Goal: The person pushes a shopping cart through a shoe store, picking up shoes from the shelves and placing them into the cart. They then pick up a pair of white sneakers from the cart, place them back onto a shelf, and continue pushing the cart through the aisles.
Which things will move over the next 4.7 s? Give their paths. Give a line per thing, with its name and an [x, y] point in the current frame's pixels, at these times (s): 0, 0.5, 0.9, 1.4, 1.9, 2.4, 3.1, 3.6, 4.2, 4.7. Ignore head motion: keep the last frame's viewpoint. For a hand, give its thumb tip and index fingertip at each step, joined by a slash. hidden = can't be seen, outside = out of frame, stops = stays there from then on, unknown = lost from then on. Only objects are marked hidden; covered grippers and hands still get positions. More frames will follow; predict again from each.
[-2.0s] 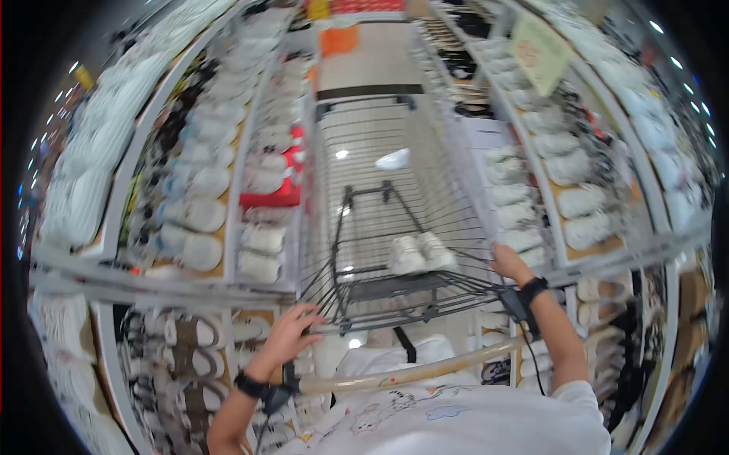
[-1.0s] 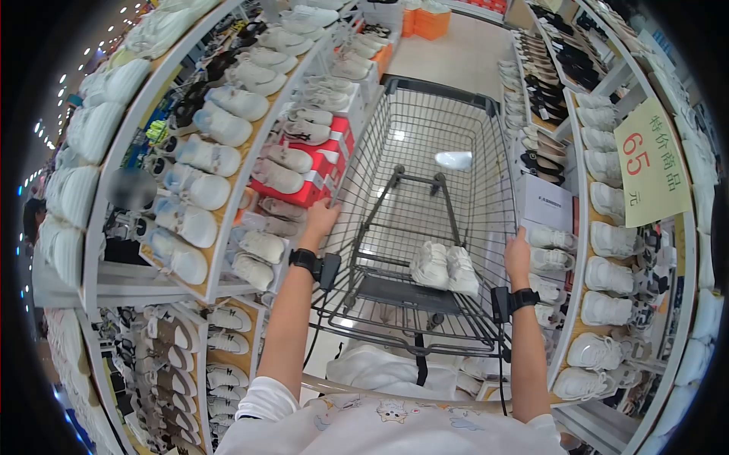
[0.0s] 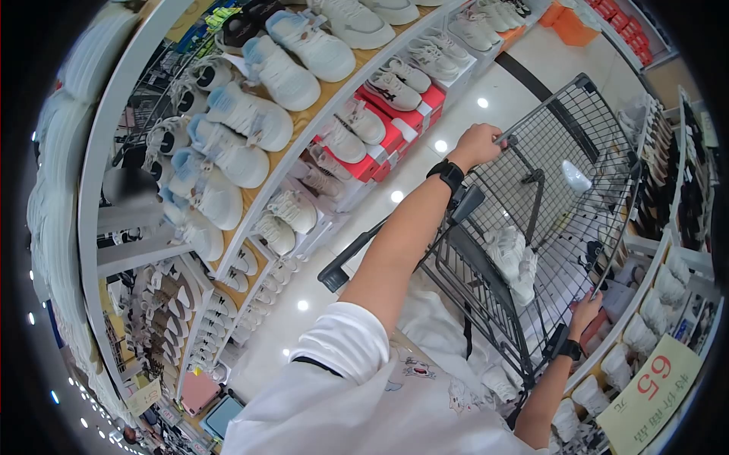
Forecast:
grey wire shopping cart: [541, 222] [562, 197] [581, 170] [599, 151] [614, 157] [622, 156] [607, 143] [607, 131] stops
pair of white sneakers with silver trim: [513, 259] [513, 259] [513, 259] [513, 259] [513, 259] [513, 259] [513, 259] [572, 196] [569, 198] [578, 193]
left hand: [494, 147]/[501, 143] [524, 123]/[530, 117] [541, 110]/[546, 106] [560, 101]/[561, 99] [574, 107]/[574, 105] [577, 102]/[575, 100] [574, 93]/[574, 92] stops
right hand: [590, 291]/[593, 288] [610, 266]/[613, 264] [621, 241]/[629, 242] [636, 220]/[642, 222] [644, 218]/[647, 218] [647, 216]/[648, 217] [649, 160]/[650, 152] [582, 182]/[582, 186] [579, 182]/[579, 185] [579, 172]/[578, 176]

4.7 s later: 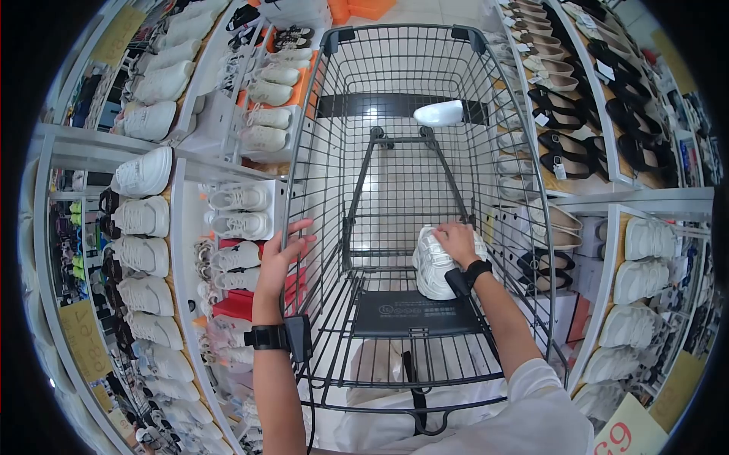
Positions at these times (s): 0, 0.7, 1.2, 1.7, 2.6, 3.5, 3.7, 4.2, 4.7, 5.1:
grey wire shopping cart: [408, 205] [401, 207] [393, 215] [397, 232] [422, 245] [390, 220] [391, 220] [385, 215] [393, 215] [394, 216]
pair of white sneakers with silver trim: [447, 262] [444, 261] [437, 250] [447, 216] [525, 417] [545, 330] [547, 327] [548, 330] [554, 327] [556, 326]
left hand: [302, 243]/[308, 224] [295, 241]/[300, 221] [289, 239]/[296, 222] [287, 235]/[297, 218] [282, 233]/[288, 213] [267, 229]/[265, 217] [267, 228]/[264, 215] [255, 224]/[253, 211] [263, 225]/[263, 213] [267, 225]/[263, 210]
right hand: [435, 234]/[440, 233] [443, 229]/[449, 232] [440, 217]/[442, 225] [484, 207]/[492, 230] [566, 436]/[553, 444] [580, 317]/[581, 318] [576, 324]/[579, 324] [559, 334]/[572, 337] [566, 334]/[576, 337] [570, 331]/[576, 332]

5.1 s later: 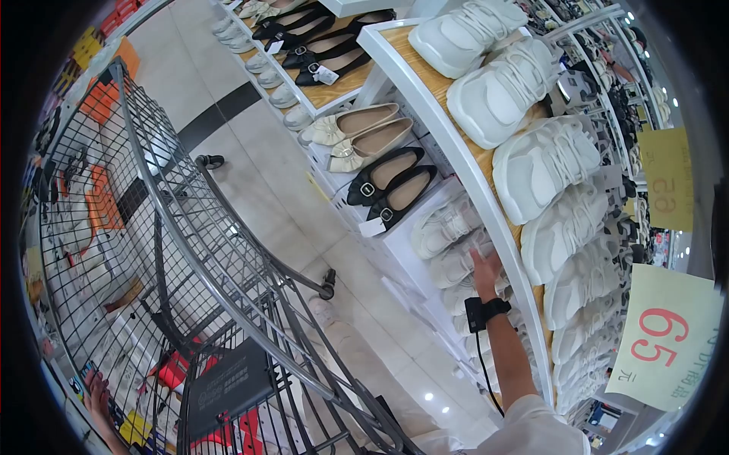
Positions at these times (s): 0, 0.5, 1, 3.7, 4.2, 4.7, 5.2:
grey wire shopping cart: [180, 284] [184, 281] [185, 260] [192, 251] [193, 257] stops
left hand: [92, 385]/[89, 372] [92, 386]/[90, 372] [94, 389]/[91, 374] [91, 392]/[82, 386] unknown
right hand: [472, 249]/[484, 241] [470, 252]/[494, 242] [424, 275]/[428, 252] outside unknown

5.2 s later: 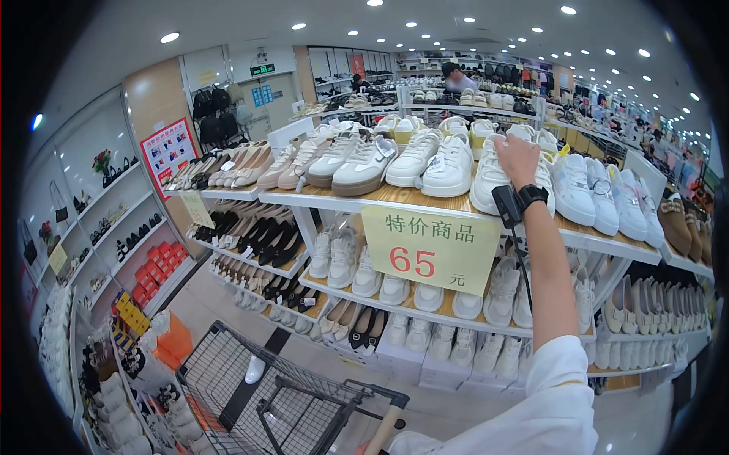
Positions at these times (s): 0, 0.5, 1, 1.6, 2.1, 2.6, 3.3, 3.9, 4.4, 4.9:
pair of chunky white sneakers with paper tag: [510, 180] [501, 174] [487, 150] [220, 284] [270, 410] [305, 421] [310, 425] [299, 431] [303, 423] [299, 431]
right hand: [499, 139]/[510, 144] [509, 130]/[514, 135] [509, 102]/[514, 107] [307, 170]/[323, 190] [237, 377]/[245, 375] [276, 410]/[287, 403] [314, 425]/[314, 420] [320, 426]/[317, 424] outside/[270, 449] outside/[273, 449]

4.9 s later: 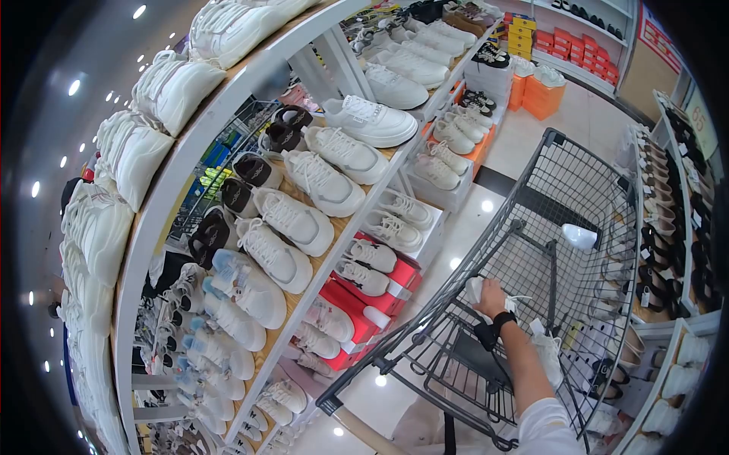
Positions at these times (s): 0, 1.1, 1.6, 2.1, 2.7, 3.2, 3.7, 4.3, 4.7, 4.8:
grey wire shopping cart: [518, 290] [518, 290] [518, 290] [523, 290] [521, 295] [519, 290] [529, 287] [530, 284] [533, 289] [535, 290]
pair of chunky white sneakers with paper tag: [515, 324] [536, 346] [532, 358] stops
left hand: outside outside outside/[440, 454] outside outside [423, 301]/[415, 274] [445, 322]/[442, 295] [424, 313]/[440, 290] stops
right hand: [477, 309]/[486, 286] [542, 368]/[542, 364] [603, 374]/[619, 358] [596, 375]/[606, 368] [592, 389]/[602, 381] [587, 399]/[594, 390] [595, 396]/[595, 392] stops

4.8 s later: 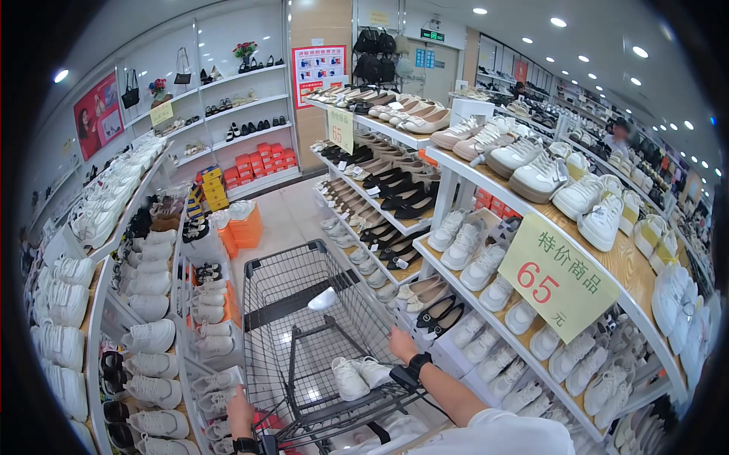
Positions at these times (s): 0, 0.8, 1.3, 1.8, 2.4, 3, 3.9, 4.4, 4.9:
grey wire shopping cart: [325, 347] [318, 345] [317, 345] [311, 347] [304, 345] [298, 326] [278, 281] [267, 259] [263, 236]
left hand: [250, 407]/[242, 390] [253, 406]/[242, 389] [253, 406]/[242, 389] [251, 404]/[242, 391] [249, 399]/[246, 397] [245, 372]/[240, 370] [228, 308]/[228, 307] [219, 275]/[218, 273] [218, 245]/[218, 244]
right hand: [392, 338]/[392, 334] [393, 337]/[393, 334] [393, 337]/[392, 334] [392, 339]/[392, 333] [395, 336]/[396, 329] [382, 314]/[383, 309] [350, 264]/[351, 258] [330, 241]/[331, 238] [319, 220]/[320, 216]

